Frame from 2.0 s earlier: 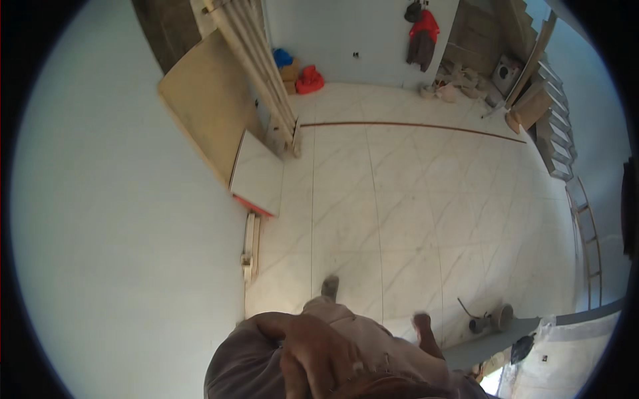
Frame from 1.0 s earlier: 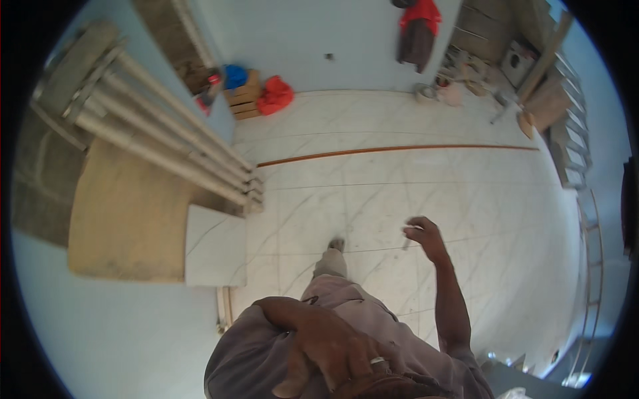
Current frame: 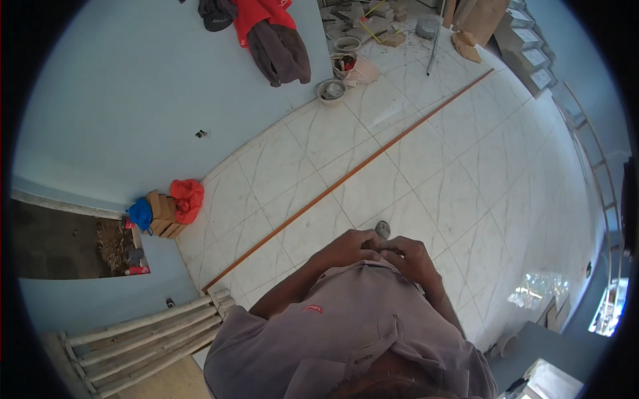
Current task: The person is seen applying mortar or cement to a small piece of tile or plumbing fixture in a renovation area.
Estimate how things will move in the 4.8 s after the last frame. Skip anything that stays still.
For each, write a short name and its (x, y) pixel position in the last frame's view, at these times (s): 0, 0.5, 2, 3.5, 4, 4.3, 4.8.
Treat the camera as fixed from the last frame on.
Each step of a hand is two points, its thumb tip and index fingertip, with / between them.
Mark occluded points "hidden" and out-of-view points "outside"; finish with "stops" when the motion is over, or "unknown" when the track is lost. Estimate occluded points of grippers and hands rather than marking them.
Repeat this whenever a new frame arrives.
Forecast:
left hand: (379, 256)/(376, 247) (390, 136)/(390, 137) (396, 165)/(398, 173) (383, 16)/(384, 22) outside/(390, 1) outside outside
right hand: (387, 253)/(387, 244) (401, 134)/(398, 132) (350, 76)/(348, 77) (387, 10)/(385, 10) outside outside outside

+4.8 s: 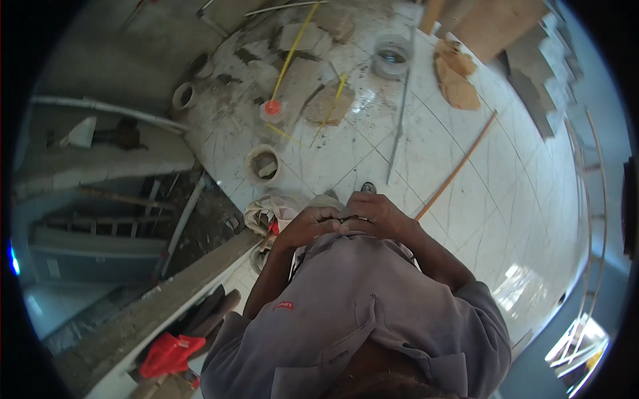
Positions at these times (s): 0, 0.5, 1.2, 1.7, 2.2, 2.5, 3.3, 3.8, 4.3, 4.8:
left hand: (342, 224)/(346, 221) (290, 180)/(299, 179) (191, 188)/(200, 186) (169, 210)/(176, 207) (131, 209)/(137, 207) (145, 228)/(149, 226) (166, 258)/(168, 258) (193, 252)/(195, 251) (176, 248)/(178, 247) (188, 247)/(190, 245)
right hand: (349, 225)/(346, 214) (292, 179)/(286, 170) (187, 184)/(184, 184) (163, 206)/(165, 208) (126, 205)/(129, 204) (113, 194)/(113, 197) (97, 168)/(97, 164) (91, 164)/(92, 158) (94, 153)/(98, 147) (93, 154)/(97, 151)

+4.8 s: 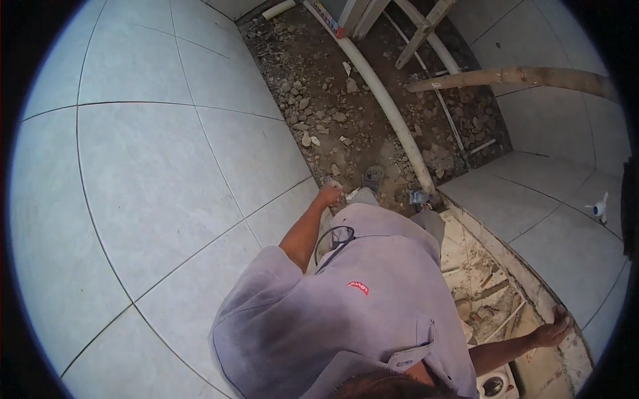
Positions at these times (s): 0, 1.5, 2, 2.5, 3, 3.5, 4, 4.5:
left hand: (340, 186)/(342, 188) (464, 323)/(464, 311) (480, 370)/(477, 361) (508, 349)/(504, 343) (504, 313)/(502, 305) (513, 272)/(509, 267) (507, 218)/(506, 214) (511, 225)/(508, 221)
right hand: (569, 317)/(569, 307) (454, 351)/(463, 344) (477, 375)/(481, 372) (487, 363)/(488, 360) (474, 339)/(476, 334) (468, 329)/(468, 326) (472, 307)/(472, 304) (477, 305)/(477, 303)

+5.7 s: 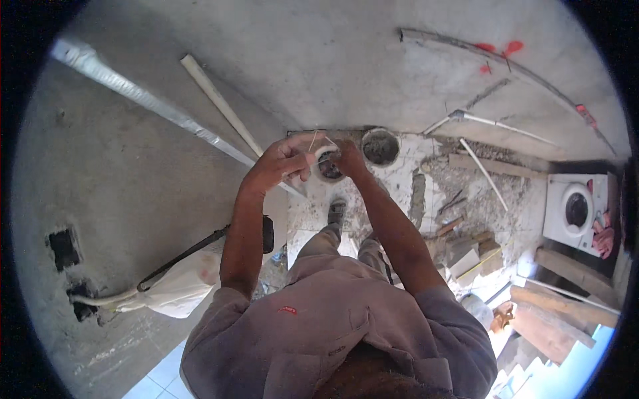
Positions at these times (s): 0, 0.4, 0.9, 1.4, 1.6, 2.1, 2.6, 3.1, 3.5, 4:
white string: (327, 140) (298, 150) (298, 111) (291, 103) (293, 106) (316, 86) (373, 112) (432, 84) (428, 92) (415, 73)
thick dark metal spike: hidden hidden (191, 149) (220, 116) (202, 104) (190, 94) (200, 98) (229, 111) outside hidden
left hand: (310, 154)/(318, 136) (234, 135)/(243, 120) (202, 133)/(221, 105) (236, 97)/(253, 92) (217, 87)/(226, 80) (203, 81)/(200, 82) (232, 71)/(233, 79) (201, 55)/outside unknown
right hand: (331, 152)/(335, 137) (346, 127)/(349, 133) (349, 128)/(350, 123) (334, 101)/(333, 99) (356, 91)/(353, 88) (458, 115)/(460, 113) (503, 180)/(501, 178) (484, 196)/(486, 187) (455, 212)/(457, 211) (499, 240)/(499, 238)

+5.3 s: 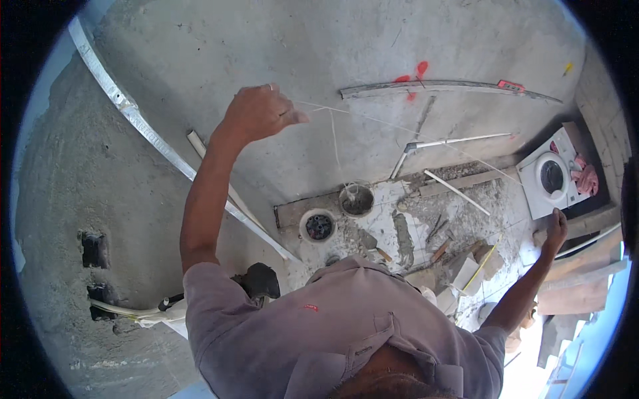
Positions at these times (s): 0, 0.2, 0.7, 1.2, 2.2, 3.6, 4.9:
white string: (384, 123) (347, 95) (346, 134) (342, 140) hidden (447, 188) (440, 179)
thick dark metal spike: hidden hidden (278, 132) hidden hidden (439, 201) (436, 196)
thin metal nail: hidden hidden hidden hidden (538, 167) (449, 188) (443, 178)
left hand: (301, 116)/(285, 103) (299, 102)/(288, 78) (262, 105)/(269, 122) (290, 142)/(278, 145) (331, 205)/(326, 204) (446, 170)/(450, 171) (441, 182)/(438, 181)
right hand: (556, 207)/(554, 206) (560, 214)/(557, 212) (567, 209)/(564, 208) (587, 201)/(582, 202) (541, 179)/(536, 132) (454, 194)/(454, 188) (447, 183)/(448, 172)

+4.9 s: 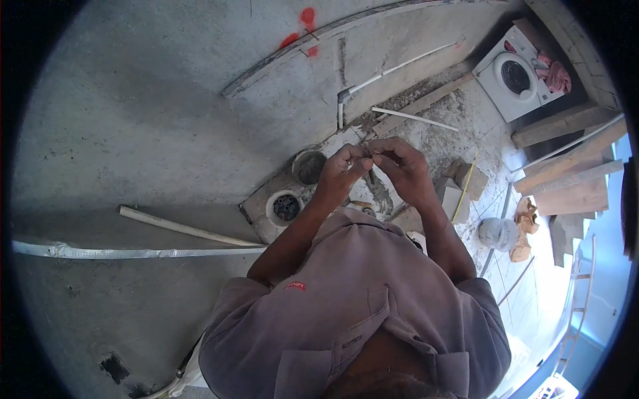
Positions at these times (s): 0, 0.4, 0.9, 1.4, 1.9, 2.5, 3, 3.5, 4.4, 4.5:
white string: (367, 154) (366, 150) (365, 140) (366, 144) (366, 148) (371, 153) (371, 140) (373, 118) (381, 130) (383, 131)
thin metal nail: (371, 152) (371, 150) (376, 143) (376, 149) (376, 155) (374, 159) (379, 138) (381, 126) (381, 139) (382, 143)
left hand: (369, 159)/(367, 155) (364, 158)/(360, 158) (362, 152)/(362, 150) (382, 177)/(372, 170) (364, 163)/(358, 152) (367, 149)/(363, 147) (362, 135)/(357, 129) (365, 117)/(360, 107) (361, 123)/(359, 115) (365, 126)/(361, 118)
right hand: (378, 156)/(375, 142) (377, 160)/(373, 138) (386, 153)/(383, 136) (386, 174)/(370, 162) (378, 169)/(379, 160) (379, 163)/(386, 148) (384, 144)/(390, 135) (382, 129)/(389, 113) (408, 127)/(405, 134) (405, 124)/(402, 130)

